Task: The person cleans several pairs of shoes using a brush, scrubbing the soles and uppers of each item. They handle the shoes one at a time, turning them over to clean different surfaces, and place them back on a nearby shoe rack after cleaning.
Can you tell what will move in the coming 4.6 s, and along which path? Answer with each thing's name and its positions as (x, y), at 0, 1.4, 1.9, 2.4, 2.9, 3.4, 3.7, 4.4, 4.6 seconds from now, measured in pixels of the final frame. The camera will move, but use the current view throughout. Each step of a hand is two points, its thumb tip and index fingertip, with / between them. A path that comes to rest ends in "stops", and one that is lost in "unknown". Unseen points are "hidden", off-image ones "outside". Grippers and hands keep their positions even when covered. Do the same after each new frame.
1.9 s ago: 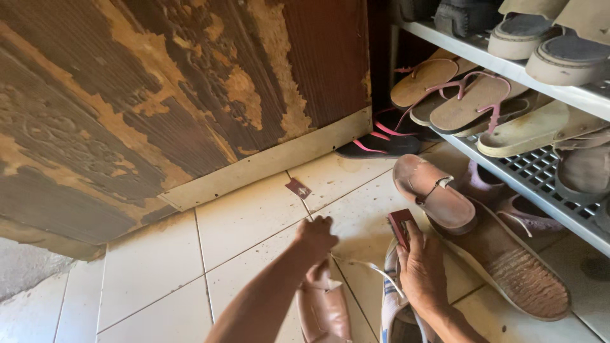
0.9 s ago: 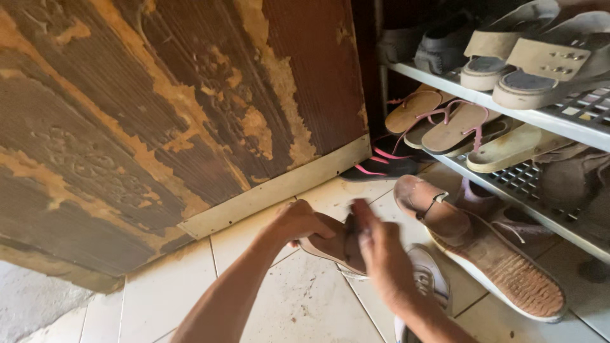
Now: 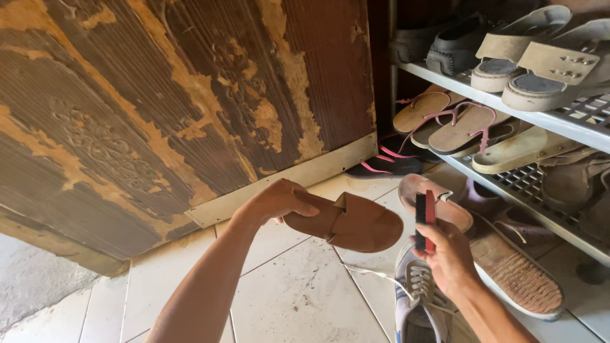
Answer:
red shoe brush with black bristles: (425, 222) (431, 202) (369, 215) (393, 213) (382, 214) (389, 212) (389, 190) (386, 194) (378, 203)
pinkish-brown slide sandal: (343, 222) (349, 184) (349, 186) (370, 168) (377, 172) (401, 179) (388, 166) (384, 168) (364, 162)
left hand: (313, 213)/(308, 201) (316, 183)/(311, 162) (329, 185)/(318, 179) (345, 183)/(341, 168) (350, 183)/(348, 172) (379, 198)/(368, 170) (378, 192)/(354, 164) (381, 192)/(362, 165) (369, 172)/(347, 151)
right hand: (419, 229)/(420, 224) (434, 209)/(436, 201) (386, 214)/(373, 204) (407, 209)/(398, 205) (395, 208)/(385, 198) (399, 198)/(392, 190) (381, 203)/(395, 189) (380, 204)/(390, 182) (389, 206)/(384, 186)

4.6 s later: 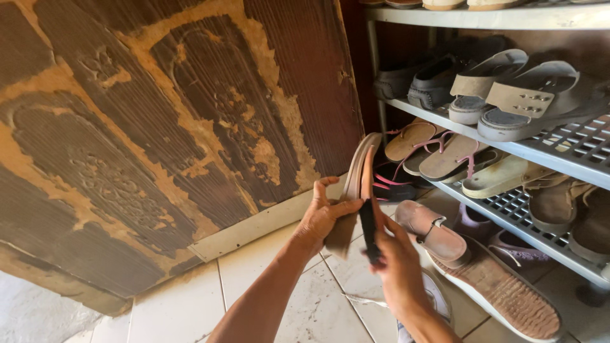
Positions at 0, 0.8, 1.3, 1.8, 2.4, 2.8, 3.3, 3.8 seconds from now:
red shoe brush with black bristles: (371, 231) (378, 236) (376, 237) (372, 224) (375, 225) (376, 231) (382, 229) (372, 254)
pinkish-brown slide sandal: (354, 193) (365, 197) (346, 193) (361, 204) (364, 213) (363, 221) (374, 222) (320, 195)
left hand: (360, 202)/(339, 182) (355, 203)/(362, 196) (342, 189)/(346, 183) (365, 198)/(358, 189) (366, 203)/(372, 210) (368, 207)/(373, 211) (371, 208)/(376, 212) (320, 195)/(321, 185)
right hand: (380, 233)/(375, 214) (396, 228)/(369, 221) (387, 234)/(377, 207) (373, 230)/(374, 225) (380, 207)/(378, 207) (385, 213)/(381, 210) (385, 212)/(377, 211) (379, 276)/(382, 263)

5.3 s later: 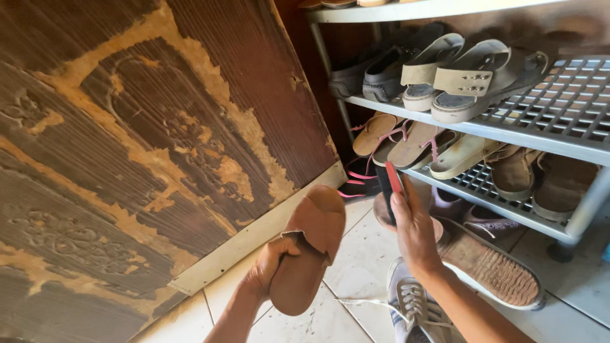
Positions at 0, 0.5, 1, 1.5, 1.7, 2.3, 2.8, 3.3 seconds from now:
red shoe brush with black bristles: (391, 189) (317, 308) (428, 199) (467, 188) (468, 206) (459, 206) (355, 233) (277, 220)
pinkish-brown slide sandal: (309, 249) (300, 222) (332, 218) (464, 258) stops
pinkish-brown slide sandal: (389, 215) (389, 215) (389, 215) (389, 215) (413, 217) (388, 217) (279, 274) (260, 268)
left hand: (298, 251)/(311, 243) (292, 224)/(306, 221) (332, 219)/(344, 218) (447, 209)/(463, 212) (400, 217)/(393, 217) (374, 220)/(376, 221) (266, 273)/(270, 271) (253, 265)/(253, 265)
right hand: (403, 202)/(404, 184) (372, 242)/(367, 236) (445, 209)/(452, 182) (472, 201)/(475, 182) (469, 215)/(474, 196) (463, 219)/(470, 203) (341, 238)/(342, 221) (288, 238)/(278, 217)

